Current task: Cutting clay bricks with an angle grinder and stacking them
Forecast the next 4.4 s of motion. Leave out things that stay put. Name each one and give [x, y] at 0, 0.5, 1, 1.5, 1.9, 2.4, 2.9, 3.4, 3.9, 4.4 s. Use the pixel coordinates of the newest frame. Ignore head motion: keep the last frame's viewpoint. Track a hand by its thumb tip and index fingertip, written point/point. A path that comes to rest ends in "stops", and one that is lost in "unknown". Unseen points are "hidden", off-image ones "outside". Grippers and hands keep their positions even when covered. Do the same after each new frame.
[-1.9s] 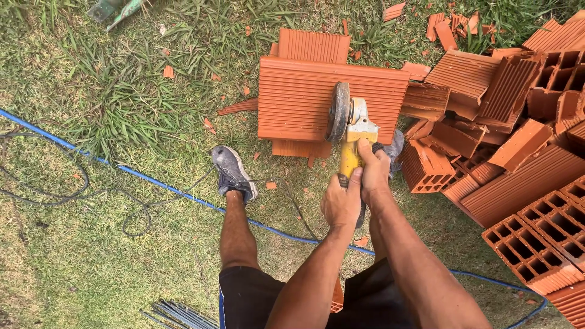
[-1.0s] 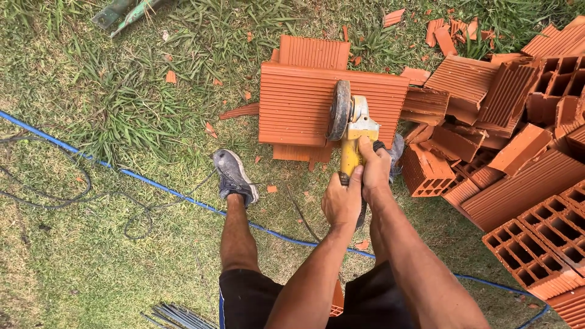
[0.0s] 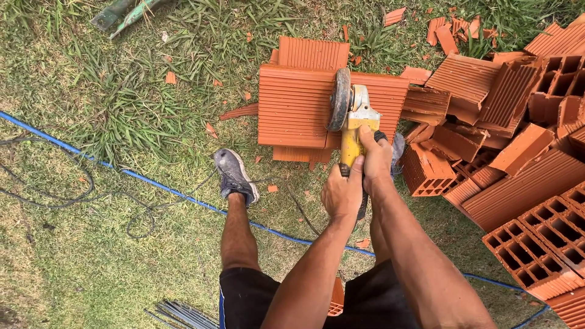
yellow angle grinder: [355, 132] [358, 109] [356, 119] [351, 150] [347, 167] [344, 185] [337, 194] [338, 188] stops
left hand: [360, 153]/[350, 175] [362, 132]/[353, 157] [361, 143]/[352, 165] [355, 171]/[347, 192] [351, 190]/[344, 207] [346, 208]/[340, 223] [335, 213]/[328, 220] [336, 208]/[329, 213] stops
right hand: [356, 126]/[356, 141] [357, 99]/[359, 119] [355, 113]/[358, 132] [353, 142]/[354, 157] [351, 160]/[352, 174] [347, 182]/[352, 198] [350, 194]/[350, 204] [351, 190]/[351, 198] stops

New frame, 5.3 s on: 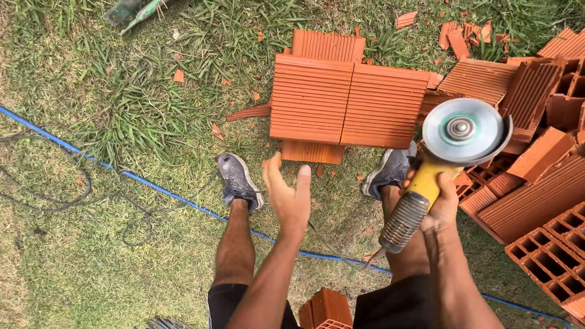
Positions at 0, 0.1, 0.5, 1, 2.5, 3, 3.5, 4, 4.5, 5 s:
yellow angle grinder: [438, 168] [457, 151] [439, 134] [436, 129] [500, 187] [417, 197] [386, 196] [369, 199] [380, 200] [366, 187]
left hand: [305, 166]/[282, 153] [281, 123]/[253, 116] [283, 92]/[264, 86] [279, 98]/[264, 93] [282, 48]/[252, 56] [411, 253]/[371, 223] [379, 235]/[367, 239] [377, 221]/[361, 234] [385, 224]/[366, 232] [375, 217]/[359, 230]
right hand: [439, 171]/[419, 164] [455, 155]/[437, 148] [444, 137]/[419, 135] [441, 134]/[419, 136] [510, 200]/[476, 180] [414, 198]/[413, 190] [403, 196]/[397, 203] [382, 200]/[382, 211] [396, 201]/[390, 208] [386, 195]/[382, 203]

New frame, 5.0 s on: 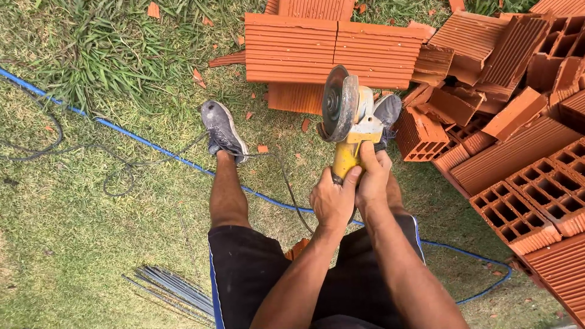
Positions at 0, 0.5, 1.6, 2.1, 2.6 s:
yellow angle grinder: [351, 142] [354, 159] [351, 153] [350, 152] [350, 147]
left hand: [359, 168]/[342, 181] [352, 178]/[340, 190] [350, 172]/[340, 181] [351, 171]/[340, 182] [351, 165]/[341, 177]
right hand: [370, 150]/[365, 159] [370, 165]/[366, 172] [370, 163]/[366, 167] [367, 160]/[364, 165] [366, 154]/[364, 159]

